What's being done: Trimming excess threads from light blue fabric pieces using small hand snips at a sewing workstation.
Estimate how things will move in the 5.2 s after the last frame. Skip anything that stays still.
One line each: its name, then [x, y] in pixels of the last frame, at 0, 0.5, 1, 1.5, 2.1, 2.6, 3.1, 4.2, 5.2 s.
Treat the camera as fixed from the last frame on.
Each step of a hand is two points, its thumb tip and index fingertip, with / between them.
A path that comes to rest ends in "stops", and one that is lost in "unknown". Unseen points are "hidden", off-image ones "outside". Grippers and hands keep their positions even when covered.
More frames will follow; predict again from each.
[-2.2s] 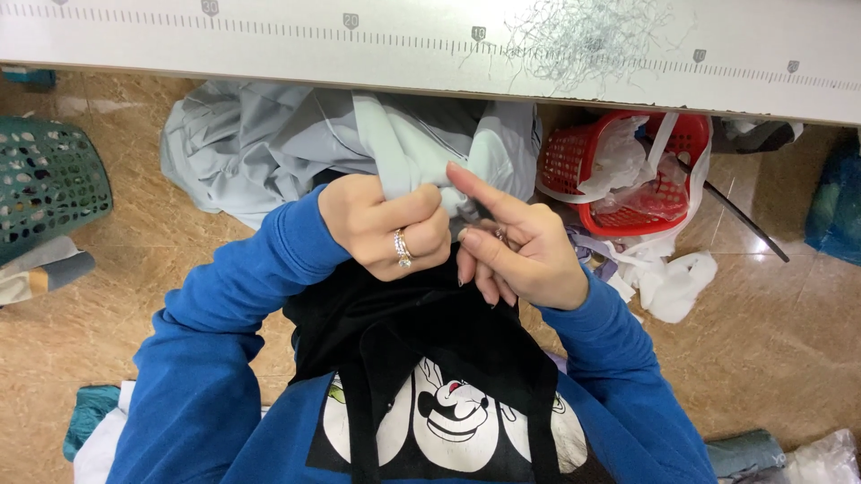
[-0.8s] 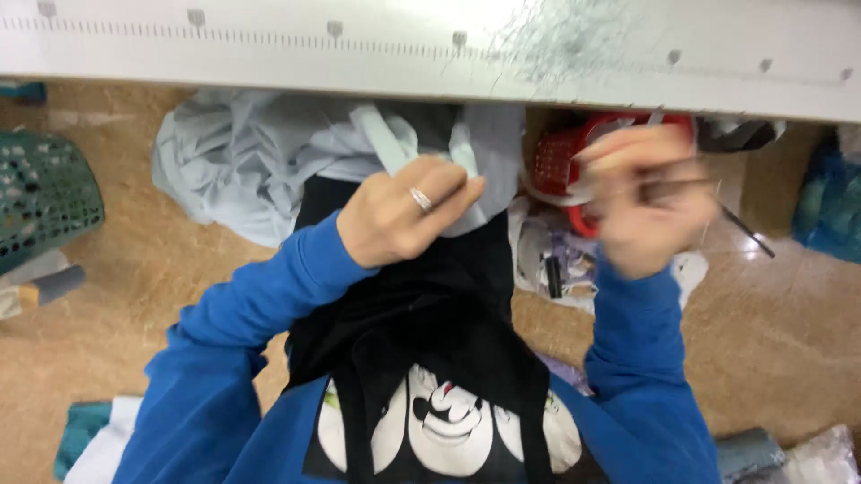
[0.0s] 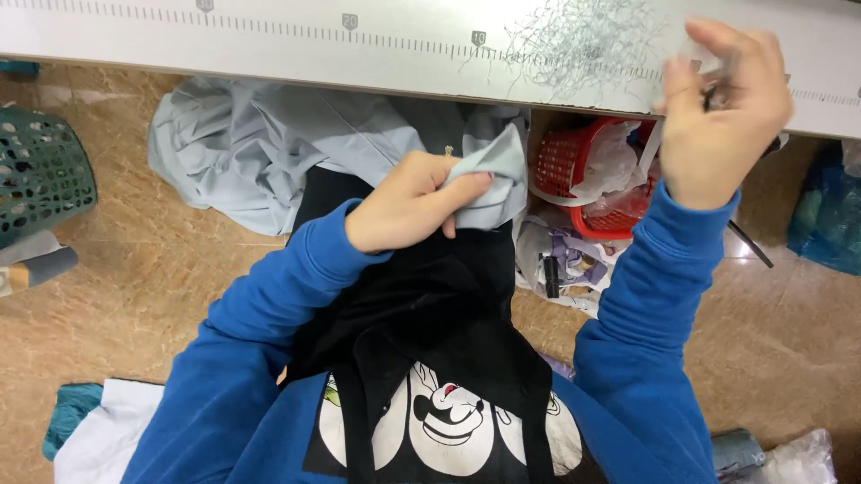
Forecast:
small metal thread snips: [713, 86] [518, 213] [507, 212] [506, 211] [545, 234] [617, 156] [696, 71] [490, 227] [516, 220]
left hand: [485, 179]/[449, 217] [476, 156]/[462, 206] [471, 152]/[464, 201] [469, 155]/[463, 203] [466, 164]/[458, 208] [488, 181]/[477, 205] [481, 232]/[470, 249] [443, 221]/[453, 223] [433, 174]/[467, 178]
right hand: [677, 57]/[695, 27] [511, 219]/[500, 175] [503, 221]/[491, 174] [501, 218]/[488, 174] [503, 185]/[505, 183] [487, 216]/[489, 221] [669, 59]/[682, 9] [480, 237]/[461, 190] [483, 201]/[482, 218]

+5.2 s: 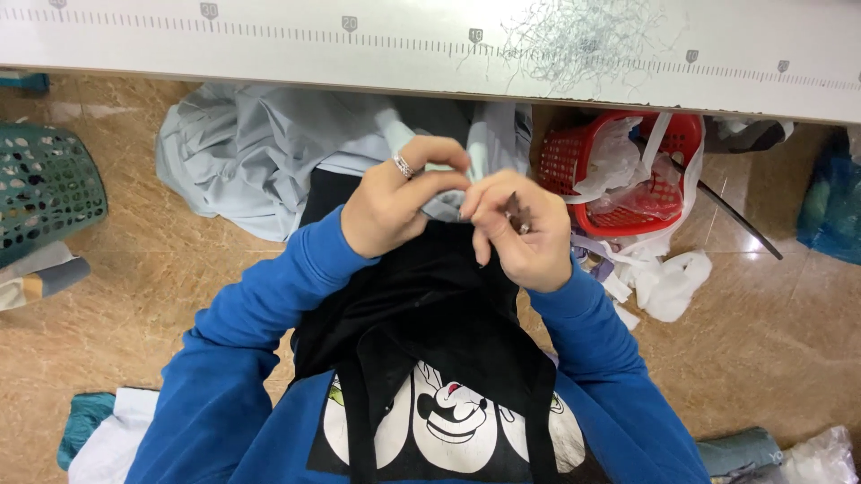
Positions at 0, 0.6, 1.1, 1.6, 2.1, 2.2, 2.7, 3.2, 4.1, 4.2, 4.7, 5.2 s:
small metal thread snips: [517, 215] [689, 70] [526, 200] [497, 210] [494, 208] [492, 207] [536, 222] [527, 217] [713, 68] [721, 61] [499, 213] [496, 212]
left hand: [433, 172]/[466, 175] [396, 197]/[387, 202] [460, 157]/[436, 211] [459, 154]/[437, 210] [457, 152]/[436, 207] [456, 153]/[438, 208] [457, 157]/[443, 210] [473, 178]/[470, 207] [473, 206]/[451, 223] [458, 190]/[437, 220] [449, 183]/[437, 210] [452, 195]/[441, 214]
right hand: [483, 197]/[483, 214] [661, 60]/[662, 30] [533, 197]/[514, 155] [493, 218]/[473, 174] [492, 215]/[472, 171] [490, 213]/[471, 171] [499, 176]/[497, 173] [490, 192]/[492, 200] [672, 43]/outside [668, 41]/[683, 12] [493, 225]/[476, 159] [488, 216]/[473, 156]

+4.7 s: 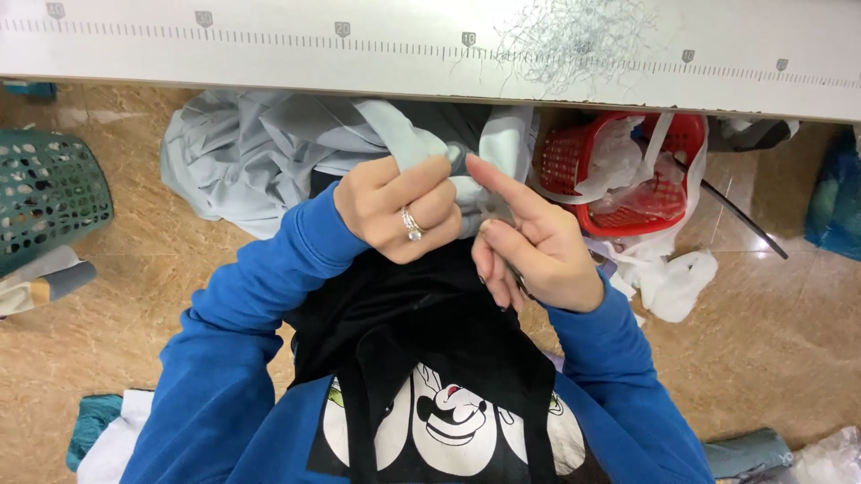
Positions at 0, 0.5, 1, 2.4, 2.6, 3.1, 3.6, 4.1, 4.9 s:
small metal thread snips: [498, 215] [495, 213] [535, 237] [710, 80] [534, 217] [507, 226] [510, 226] [505, 222] [529, 227]
left hand: [446, 185]/[435, 212] [450, 197]/[439, 216] [445, 192]/[445, 210] [435, 222]/[420, 222] [468, 183]/[471, 211] [467, 178]/[471, 211] [467, 178]/[471, 209] [466, 168]/[476, 199] [465, 176]/[474, 206]
right hand: [492, 227]/[475, 161] [487, 218]/[472, 158] [487, 193]/[484, 189] [665, 71]/[674, 26] [539, 217]/[522, 174] [504, 234]/[490, 194] [505, 227]/[494, 188] [494, 220]/[486, 174] [482, 209]/[495, 182]

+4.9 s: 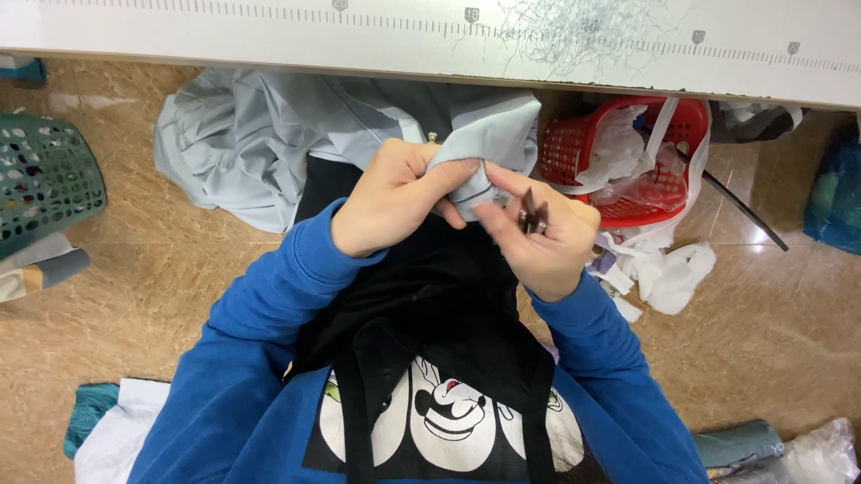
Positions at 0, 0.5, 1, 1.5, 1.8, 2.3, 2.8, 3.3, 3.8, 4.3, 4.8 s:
light blue fabric garment: [358, 132] [359, 130] [358, 132] [354, 130] [375, 127] [376, 128] [374, 129] [370, 128] [355, 124] [350, 132] [351, 134]
small metal thread snips: [531, 215] [520, 231] [765, 129] [732, 63] [520, 211] [508, 212] [549, 213] [542, 211] [598, 218] [728, 56] [493, 229]
left hand: [467, 163]/[475, 193] [490, 169]/[483, 194] [498, 248]/[481, 224] [487, 166]/[493, 181] [477, 187]/[479, 206] [467, 197]/[464, 215] [466, 211]/[463, 219] [467, 178]/[472, 184] [483, 170]/[493, 166] [406, 209]/[404, 211] [477, 178]/[462, 205]
right hand: [484, 197]/[498, 169] [484, 194]/[491, 208] [693, 70]/[678, 93] [674, 46]/[688, 34] [516, 217]/[505, 166] [501, 221]/[484, 175] [495, 214]/[498, 173] [514, 183]/[511, 194] [559, 201]/[542, 213] [679, 38]/outside [494, 240]/[479, 198]

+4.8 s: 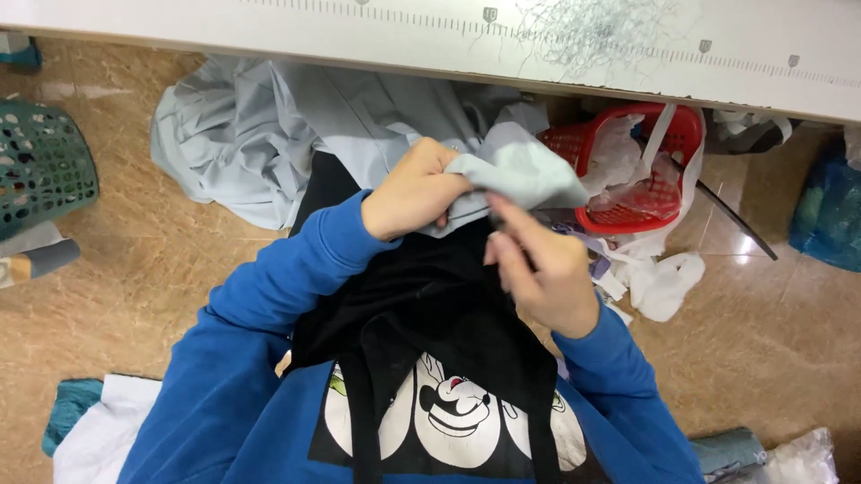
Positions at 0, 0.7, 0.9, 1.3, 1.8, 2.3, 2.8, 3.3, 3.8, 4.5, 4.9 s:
light blue fabric garment: [361, 129] [366, 132] [366, 133] [366, 133] [367, 133] [369, 132] [369, 131] [381, 126] [382, 126] [380, 126] [369, 128]
small metal thread snips: [500, 226] [502, 226] [503, 225] [523, 228] [564, 204] [623, 146] [697, 73] [605, 148] [517, 222] [546, 221] [539, 205]
left hand: [483, 177]/[469, 203] [480, 172]/[477, 195] [478, 172]/[478, 194] [486, 170]/[488, 191] [490, 179]/[481, 199] [478, 200]/[480, 214] [485, 198]/[477, 216] [481, 187]/[479, 196] [478, 196]/[475, 210] [464, 190]/[469, 197] [477, 167]/[488, 163]
right hand: [501, 237]/[488, 195] [500, 234]/[490, 186] [501, 232]/[491, 185] [489, 227]/[504, 183] [521, 192]/[516, 188] [507, 202]/[511, 214] [669, 23]/outside [601, 160]/[600, 98] [501, 220]/[491, 164] [509, 180]/[512, 182] [501, 192]/[500, 205]

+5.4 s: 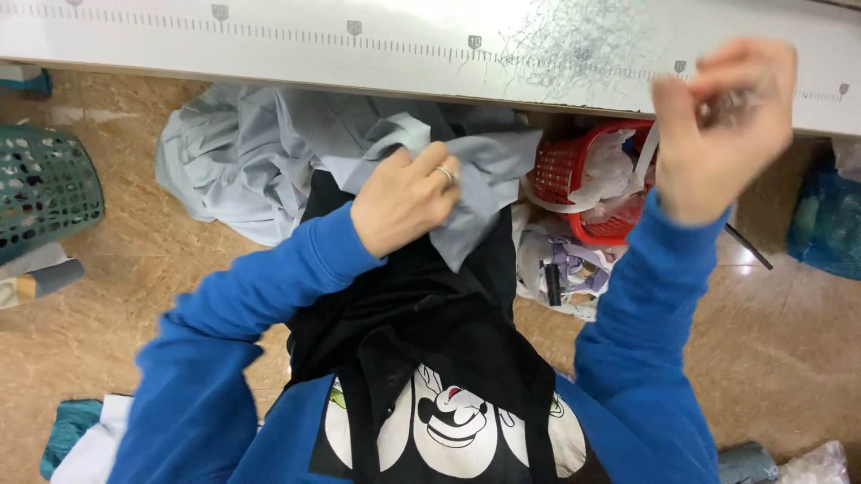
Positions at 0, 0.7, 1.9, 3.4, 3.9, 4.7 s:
small metal thread snips: [729, 105] hidden [492, 237] [495, 240] [489, 239] [496, 242]
left hand: [437, 177]/[439, 190] [470, 195]/[464, 212] [473, 192]/[449, 215] stops
right hand: [660, 76]/[677, 100] [474, 277]/[454, 242] [489, 240]/[477, 199] [485, 239]/[478, 197] stops

